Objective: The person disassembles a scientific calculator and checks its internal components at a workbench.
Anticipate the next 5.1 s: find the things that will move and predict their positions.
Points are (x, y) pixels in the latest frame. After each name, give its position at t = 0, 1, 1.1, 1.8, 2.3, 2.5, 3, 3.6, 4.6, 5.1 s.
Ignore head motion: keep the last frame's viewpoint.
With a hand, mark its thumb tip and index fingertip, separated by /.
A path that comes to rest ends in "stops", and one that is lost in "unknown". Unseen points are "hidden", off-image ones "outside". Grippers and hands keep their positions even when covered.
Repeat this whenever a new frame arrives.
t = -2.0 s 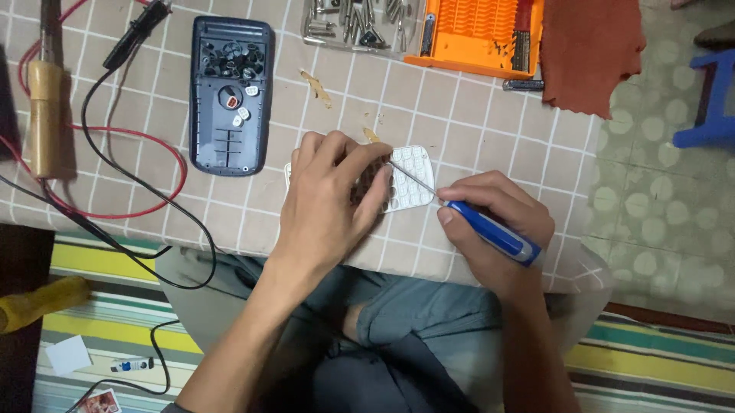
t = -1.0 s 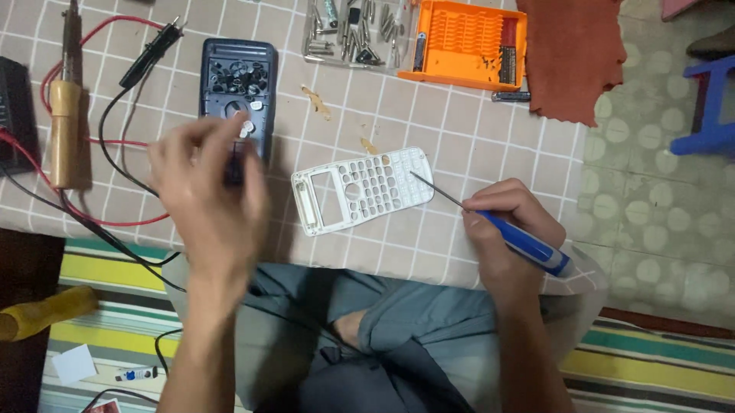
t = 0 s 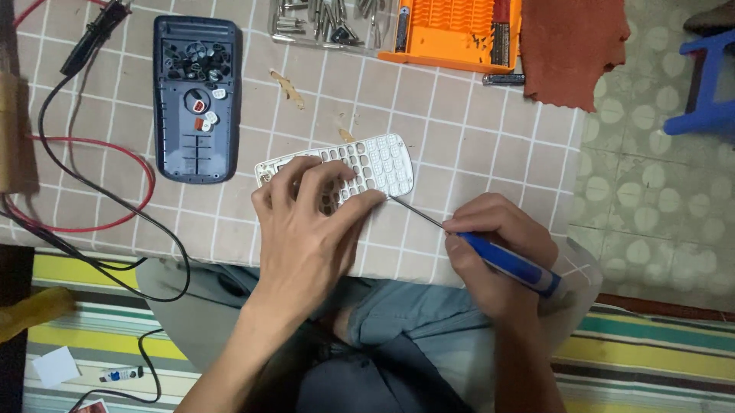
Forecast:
blue-handled screwdriver: (494, 255) (527, 258) (529, 259) (502, 247) (493, 245) (492, 249) (498, 254) (513, 252) (491, 247) (488, 249)
white calculator faceplate: (335, 177) (343, 181) (342, 184) (354, 182) (352, 177) (351, 179) (351, 181) (339, 187) (353, 184) (351, 183)
white calculator key: hidden hidden hidden hidden hidden hidden (395, 187) (387, 183) (201, 137) (201, 137)
left hand: (365, 219)/(377, 196) (384, 224)/(383, 200) (375, 221)/(371, 199) (279, 183)/(276, 156) (388, 211)/(394, 185) (389, 209)/(392, 183) (396, 203)/(396, 181) (380, 199)/(372, 176) (383, 217)/(390, 181) (390, 203)/(389, 172)
right hand: (452, 235)/(453, 229) (493, 242)/(488, 238) (495, 241)/(491, 238) (466, 229)/(467, 218) (459, 227)/(460, 217) (457, 230)/(458, 220) (460, 235)/(461, 225) (474, 232)/(473, 225) (455, 230)/(455, 213) (452, 231)/(451, 216)

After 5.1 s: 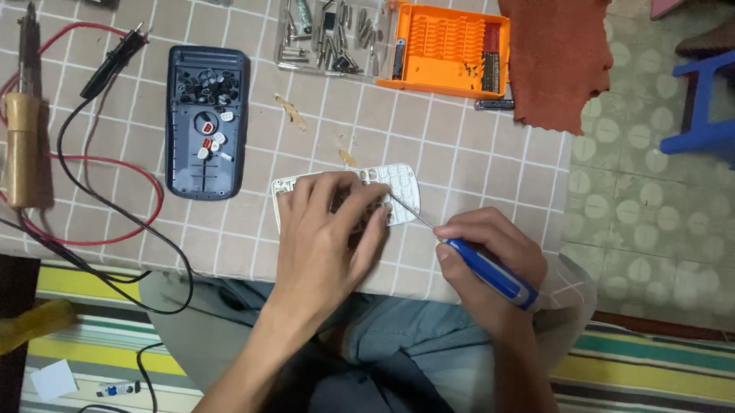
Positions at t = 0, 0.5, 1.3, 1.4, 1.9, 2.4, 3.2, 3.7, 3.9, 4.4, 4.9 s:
blue-handled screwdriver: (477, 264) (484, 269) (487, 267) (483, 265) (468, 256) (468, 258) (476, 270) (478, 268) (488, 254) (476, 251) (478, 250)
white calculator faceplate: (346, 200) (346, 205) (339, 207) (339, 207) (348, 203) (348, 203) (345, 214) (345, 214) (345, 214) (353, 210) (355, 207)
white calculator key: hidden (385, 199) (221, 159) (227, 161) stops
left hand: (382, 219)/(382, 190) (385, 210)/(378, 192) (210, 180)/(204, 160) (211, 181)/(206, 159) (372, 224)/(377, 190) (378, 219)/(378, 188) (327, 193)/(319, 176) (216, 185)/(206, 176) (318, 216)/(311, 191) (384, 222)/(384, 188) (389, 210)/(386, 176)

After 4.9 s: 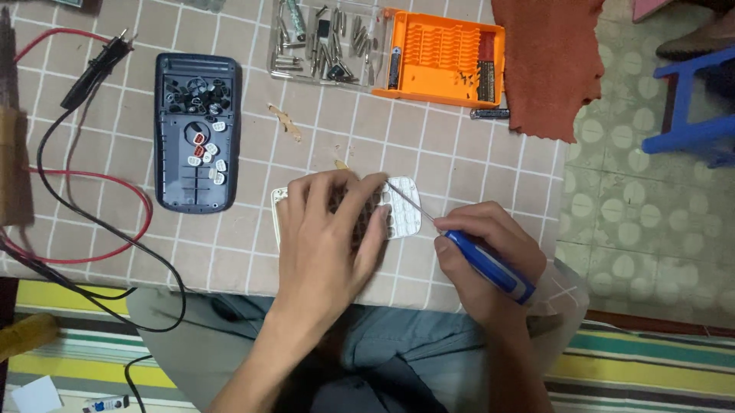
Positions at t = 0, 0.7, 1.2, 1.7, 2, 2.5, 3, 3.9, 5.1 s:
blue-handled screwdriver: (473, 254) (499, 254) (501, 256) (510, 285) (504, 285) (506, 286) (511, 285) (519, 281) (502, 272)
white calculator key: hidden hidden hidden hidden hidden hidden (403, 240) (187, 184) (194, 172)
left hand: (383, 216)/(379, 181) (305, 207)/(296, 190) (184, 186)/(171, 165) (392, 272)/(397, 243) (391, 267)/(394, 239) (391, 266)/(393, 238) (395, 263)/(393, 233) (199, 195)/(184, 180) (390, 255)/(394, 225)
right hand: (439, 241)/(441, 222) (462, 234)/(463, 222) (465, 240)/(465, 229) (473, 277)/(472, 262) (467, 278)/(465, 260) (466, 276)/(465, 259) (469, 273)/(470, 261) (479, 269)/(477, 257) (463, 263)/(461, 247)

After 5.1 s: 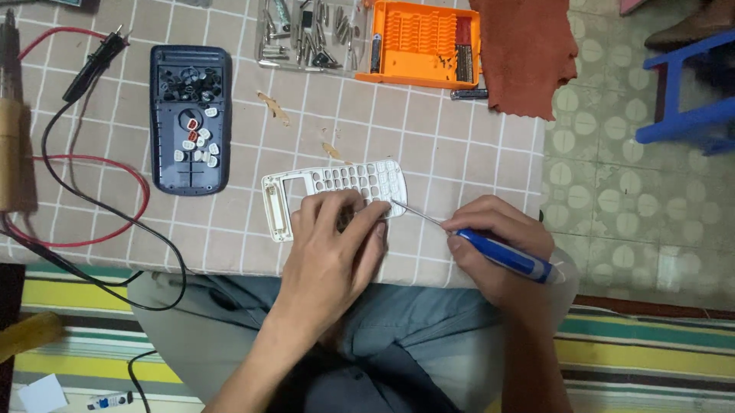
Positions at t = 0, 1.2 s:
blue-handled screwdriver: (488, 248) (508, 251)
left hand: (381, 235)/(384, 205) (204, 181)/(191, 165)
right hand: (451, 241)/(449, 225) (471, 236)/(469, 223)

